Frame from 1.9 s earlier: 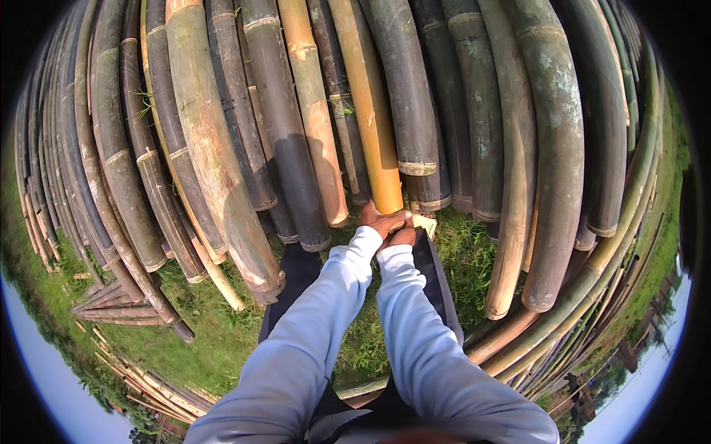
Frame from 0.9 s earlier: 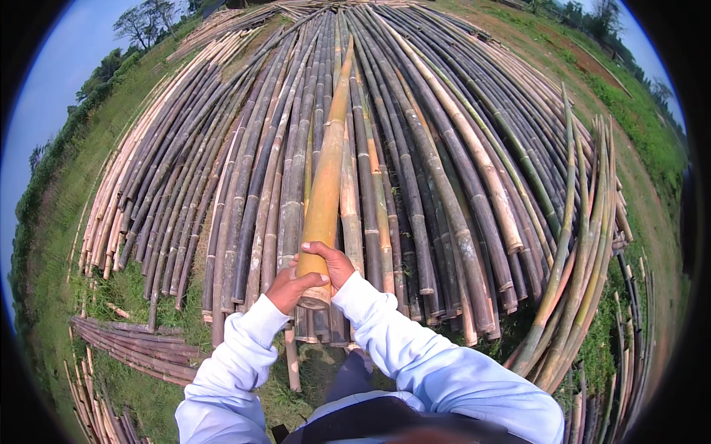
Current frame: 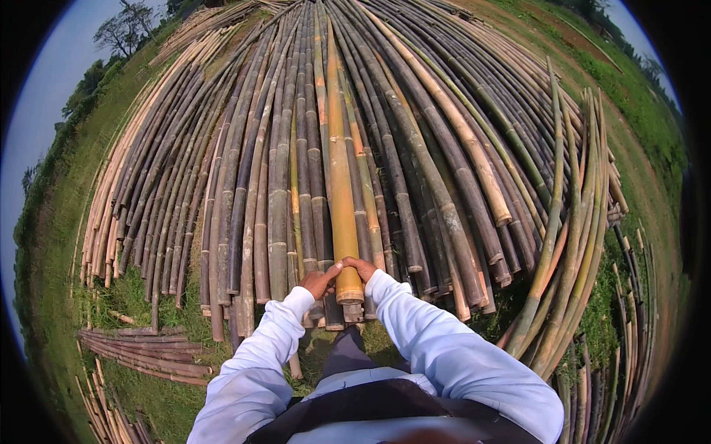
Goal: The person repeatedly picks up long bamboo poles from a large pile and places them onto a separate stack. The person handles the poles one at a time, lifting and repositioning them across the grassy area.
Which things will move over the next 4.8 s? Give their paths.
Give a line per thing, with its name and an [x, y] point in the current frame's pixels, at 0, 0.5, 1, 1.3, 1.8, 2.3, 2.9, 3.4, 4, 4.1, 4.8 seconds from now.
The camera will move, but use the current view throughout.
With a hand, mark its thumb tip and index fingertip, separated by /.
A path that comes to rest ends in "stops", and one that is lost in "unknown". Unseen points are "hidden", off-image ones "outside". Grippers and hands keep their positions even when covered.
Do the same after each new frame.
yellow-orange bamboo pole: [340, 178] [354, 184] [380, 231] [383, 231] [378, 198] [395, 224] [393, 247] [395, 224] [392, 220] [390, 224] [409, 245]
left hand: [343, 265]/[334, 280] [375, 247]/[372, 253] [385, 339]/[391, 339] [368, 206]/[387, 221] [391, 220]/[388, 227] [393, 330]/[399, 326] [403, 259]/[403, 266] [423, 412]/[429, 407] [375, 218]/[385, 239] [380, 216]/[390, 234] [435, 321]/[430, 323]
right hand: [340, 261]/[334, 264] [364, 276]/[363, 273] outside outside [379, 284]/[417, 261] [420, 422]/[438, 412] outside/[470, 441] [397, 283]/[423, 278] outside/[439, 437] outside/[439, 443] outside

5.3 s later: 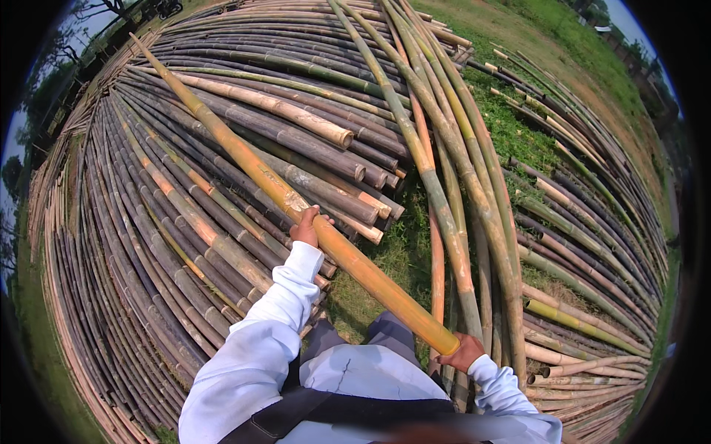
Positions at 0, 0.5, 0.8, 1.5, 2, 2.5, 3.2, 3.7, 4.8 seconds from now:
yellow-orange bamboo pole: [278, 189] [380, 165] [458, 178] [498, 214] [479, 198] [475, 213] [416, 127] stops
mottled grey-green bamboo pole: [283, 169] [283, 169] [283, 169] [283, 169] [283, 169] [283, 169] [283, 169] [260, 166] [259, 183]
left hand: [315, 207]/[317, 212] [406, 212]/[406, 215] [436, 200]/[425, 207] [348, 289]/[345, 289] [333, 311]/[328, 309] [308, 321]/[305, 320] [284, 327]/[279, 330] [323, 324]/[321, 325] [320, 368]/[317, 367]
right hand: [440, 361]/[449, 345] [473, 370]/[486, 358] [470, 359]/[482, 347] [478, 284]/[491, 278] [477, 286]/[487, 266] [468, 303]/[482, 284] [386, 235]/[399, 217] [367, 237]/[373, 220] [360, 188]/[375, 167]

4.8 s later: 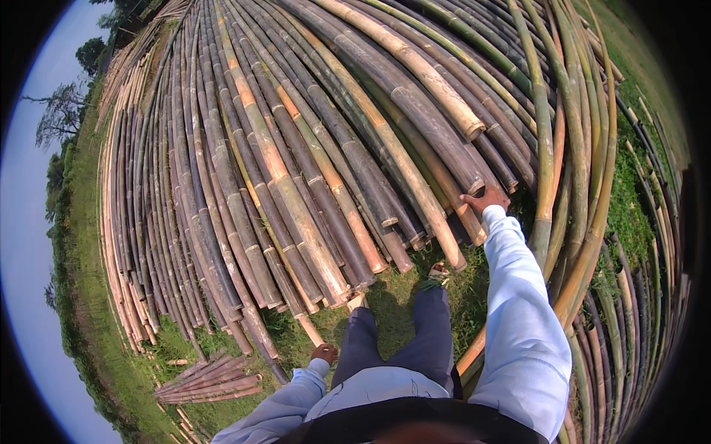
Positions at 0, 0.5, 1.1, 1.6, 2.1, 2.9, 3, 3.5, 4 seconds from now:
dark grey bamboo pole: [411, 100] [353, 122] [358, 152] [358, 152] [358, 152] [358, 152] [358, 152] hidden hidden
purple-brown bamboo pole: hidden [411, 102] [411, 102] [437, 138] [391, 107] [324, 186] [324, 186] [324, 186] hidden
pale tan bamboo pole: [394, 150] [394, 150] [394, 150] [394, 150] [394, 150] [400, 159] [402, 158] [308, 139] [193, 219]
left hand: [334, 350]/[332, 346] [328, 338]/[327, 337] [326, 330]/[325, 330] [328, 334]/[327, 332] [345, 322]/[344, 318] [329, 342]/[328, 340] [331, 344]/[332, 341] [351, 286]/[356, 286] [287, 277]/[302, 277]
right hand: [467, 198]/[492, 180] [403, 232]/[416, 220] [439, 255]/[451, 239] [493, 181]/[517, 183] [451, 215]/[470, 198] [445, 237]/[468, 227] [440, 242]/[464, 231] [395, 281]/[402, 276] [316, 303]/[322, 303]

